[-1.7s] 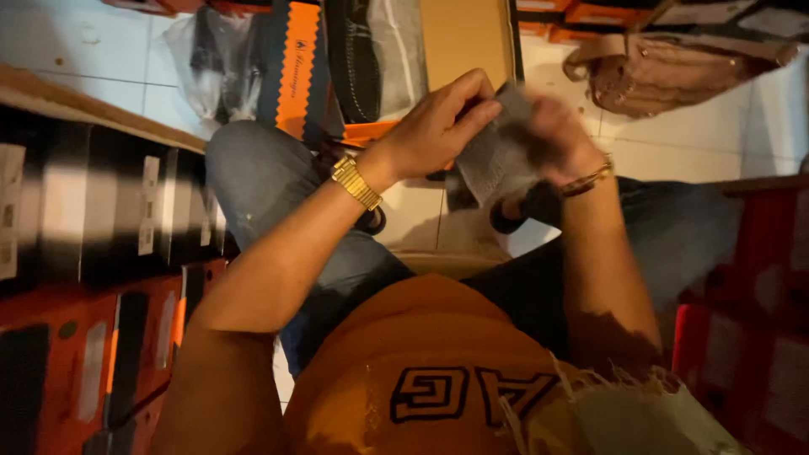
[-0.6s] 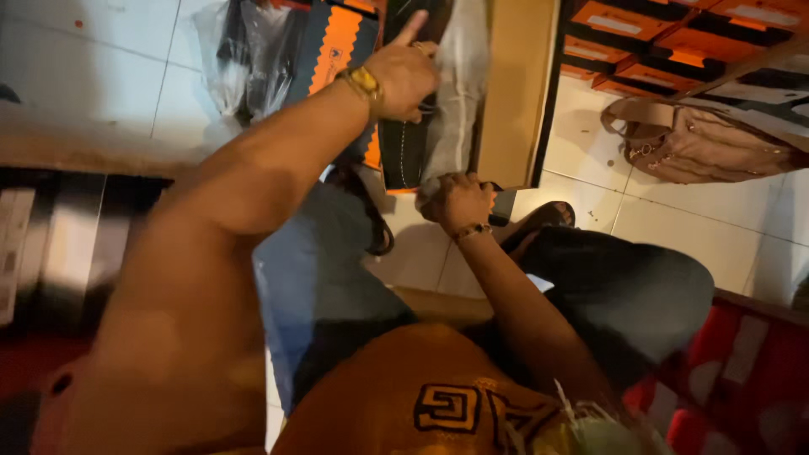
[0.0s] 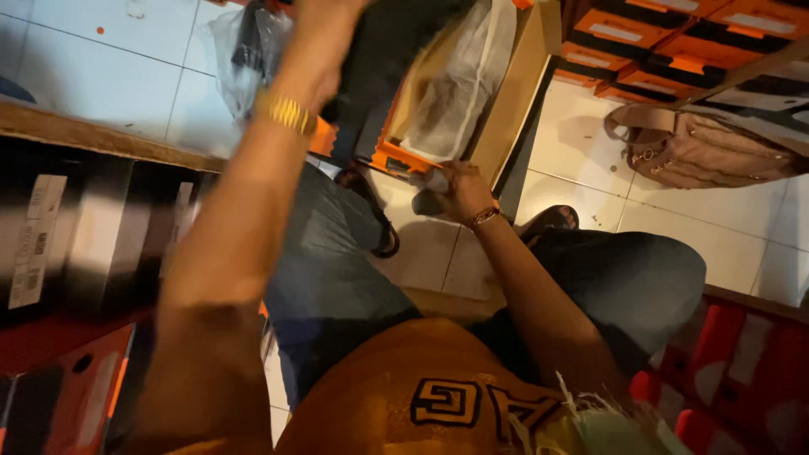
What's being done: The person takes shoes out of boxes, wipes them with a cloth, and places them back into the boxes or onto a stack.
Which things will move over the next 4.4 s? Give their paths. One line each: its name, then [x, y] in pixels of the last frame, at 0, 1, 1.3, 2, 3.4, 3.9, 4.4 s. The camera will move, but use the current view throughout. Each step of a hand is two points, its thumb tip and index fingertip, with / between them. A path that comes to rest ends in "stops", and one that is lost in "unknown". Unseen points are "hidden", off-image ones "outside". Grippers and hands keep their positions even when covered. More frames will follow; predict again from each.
gray wiping cloth: [434, 192] [559, 78] [489, 240] [536, 214] [576, 232] [595, 235] [711, 178]
black stitched loafer: hidden [470, 182] [439, 148] [460, 175] [533, 254] [496, 211] [492, 286]
orange shoebox with hinged lid: [470, 95] [454, 80] stops
right hand: [426, 198]/[423, 167] [579, 119]/[568, 68] [522, 249]/[504, 243] [537, 253]/[547, 225] [586, 258]/[580, 240] [601, 271]/[604, 234] [708, 206]/[713, 175]

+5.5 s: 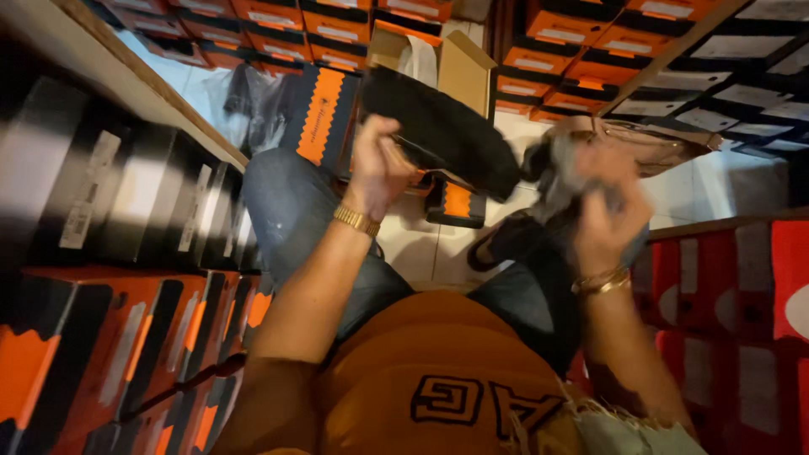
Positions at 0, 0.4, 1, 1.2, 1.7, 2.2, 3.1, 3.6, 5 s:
gray wiping cloth: [559, 171] [477, 115] [491, 147] [465, 183] [442, 172] [419, 162] [494, 238] [488, 249] [494, 217]
black stitched loafer: [440, 130] [421, 200] [326, 54] [321, 58] [299, 73] [319, 91] [316, 126] stops
white fabric shoe bag: [418, 59] [418, 59] [418, 59] [418, 59] [387, 48] [363, 38] [415, 98] [396, 131] [411, 125]
left hand: [398, 124]/[395, 148] [420, 115]/[465, 130] [277, 17]/[312, 10] [271, 28]/[300, 44] [264, 68]/[286, 86] [288, 74]/[305, 90] [357, 36]/[364, 40] [344, 94]/[348, 93] [354, 107]/[352, 112]
right hand: [585, 198]/[568, 177] [501, 150]/[488, 140] [500, 157]/[488, 152] [448, 164]/[460, 180] [401, 154]/[405, 160] [410, 155]/[402, 145] [501, 212]/[484, 182] [488, 212]/[475, 215] [499, 187]/[499, 197]

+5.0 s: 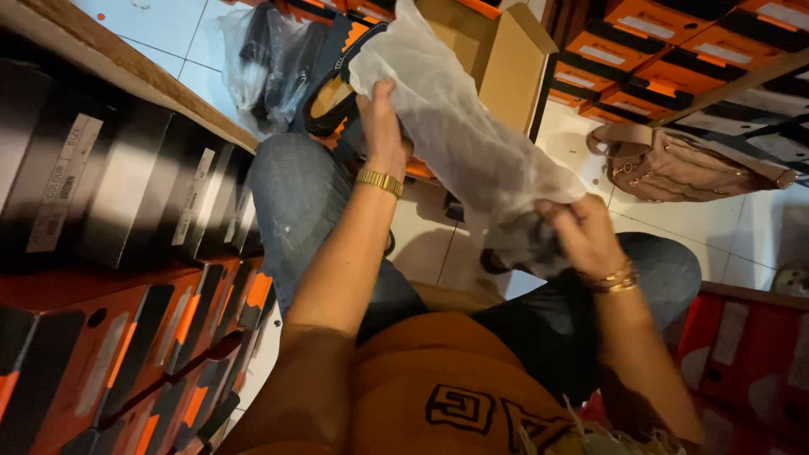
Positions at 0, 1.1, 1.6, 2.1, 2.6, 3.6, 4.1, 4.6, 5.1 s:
gray wiping cloth: [528, 244] [516, 266] [681, 340] [600, 208] [536, 214] [538, 137] [592, 193] [679, 156] [634, 127]
black stitched loafer: hidden hidden [596, 222] [625, 101] [568, 84] [530, 108] [567, 136] [629, 113] [532, 69]
white fabric shoe bag: [455, 133] [458, 143] [378, 56] [353, 49] [328, 41] stops
left hand: [389, 89]/[386, 90] [392, 77]/[396, 84] outside unknown
right hand: [542, 212]/[539, 222] [520, 256]/[524, 241] [673, 308]/[681, 287] [614, 176]/[628, 174] [532, 193]/[545, 188] [554, 190]/[571, 157] [591, 207]/[600, 161] [692, 206]/[692, 169] [635, 159]/[626, 150]

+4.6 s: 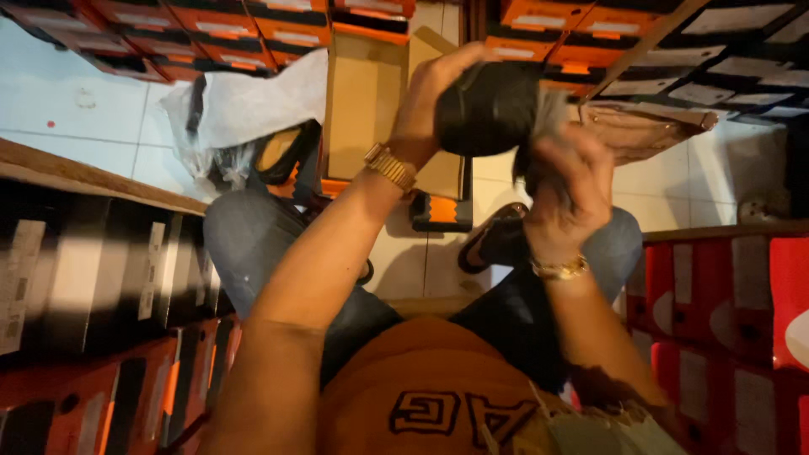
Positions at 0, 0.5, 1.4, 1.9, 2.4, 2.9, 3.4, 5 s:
gray wiping cloth: [544, 133] [507, 117] [455, 76] [468, 186] [418, 219] [392, 211] [395, 201] [487, 217]
black stitched loafer: [490, 107] [421, 86] [422, 146] [396, 92] [358, 121] [356, 114] [364, 121] [467, 122]
white fabric shoe bag: [262, 101] [262, 101] [262, 101] [262, 101] [262, 101] [257, 91] [265, 94] [360, 119]
left hand: [497, 86]/[500, 87] [447, 50]/[434, 14] [437, 130]/[452, 95] [429, 52]/[439, 74] [413, 146]/[409, 148] [317, 83]/[306, 57] [300, 59]/[292, 53] [409, 105]/[410, 61]
right hand: [568, 172]/[555, 141] [518, 142]/[508, 137] [490, 141]/[478, 95] [492, 200]/[476, 171] [403, 204]/[405, 175] [374, 196]/[386, 148] [379, 187]/[399, 176] [493, 193]/[501, 196]

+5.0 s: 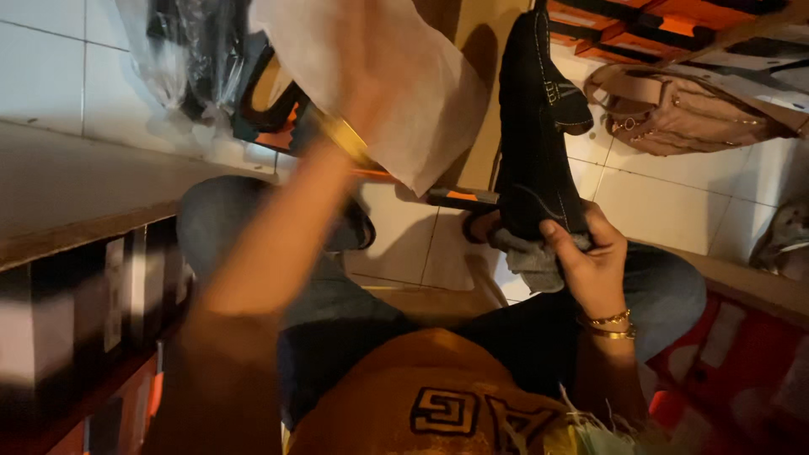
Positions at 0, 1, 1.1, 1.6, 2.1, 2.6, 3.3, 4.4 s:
gray wiping cloth: [536, 259] [615, 432] [623, 444] outside outside [584, 401] [492, 352] [484, 255]
black stitched loafer: [541, 133] [623, 285] [634, 299] [579, 316] [532, 351] [516, 292] [464, 277] hidden
white fabric shoe bag: [392, 88] [392, 82] [385, 80] [347, 90] [342, 125] [401, 168] [371, 201] [485, 121]
left hand: [466, 91]/[483, 32] [449, 147]/[457, 131] [429, 141]/[436, 130] [411, 121]/[422, 127] [441, 150]/[448, 144] [471, 234]/[479, 216] [559, 222]/[571, 207] [473, 260]/[482, 246]
right hand: [550, 231]/[560, 237] [629, 403]/[643, 385] [635, 412]/[647, 397] [607, 432]/[618, 435] outside/[593, 442] [552, 383]/[567, 368] [483, 349]/[500, 318] [496, 228]/[514, 213]

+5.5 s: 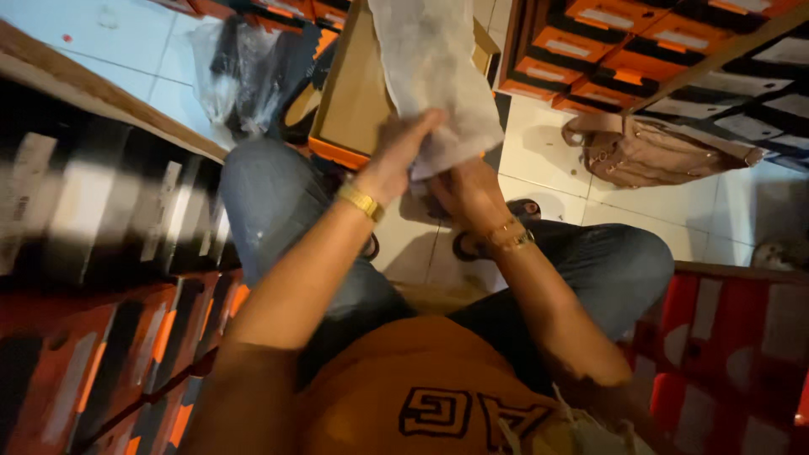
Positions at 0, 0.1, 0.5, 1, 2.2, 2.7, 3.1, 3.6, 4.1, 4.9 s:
gray wiping cloth: [436, 202] [438, 199] [472, 188] [458, 207] [495, 217] [488, 208] [488, 214] [489, 215] [491, 215] [515, 214]
black stitched loafer: [303, 99] [303, 99] [303, 99] [303, 99] [328, 61] [312, 51] [331, 29] [378, 65] [385, 59] [387, 44]
white fabric shoe bag: [432, 82] [435, 71] [380, 67] [370, 71] [412, 74] stops
orange shoebox with hinged lid: [386, 91] [386, 91] [386, 91] [396, 82] [427, 89] [422, 83] [429, 88] [437, 95] [439, 87] [452, 82]
left hand: [462, 119]/[438, 114] [447, 115]/[418, 108] [389, 97]/[357, 97] [369, 131]/[341, 116] [318, 119]/[312, 76] [304, 86]/[293, 88] [312, 66]/[315, 73] [355, 109]/[342, 114] [397, 111]/[368, 90] [409, 79]/[378, 54]
right hand: [423, 182]/[443, 173] [423, 176]/[443, 173] [474, 164]/[481, 148] [469, 165]/[449, 185] [491, 175]/[500, 177] [482, 173]/[495, 180] [484, 175]/[493, 174] [480, 174]/[491, 170] [481, 175]/[493, 172] [509, 175]/[523, 157]

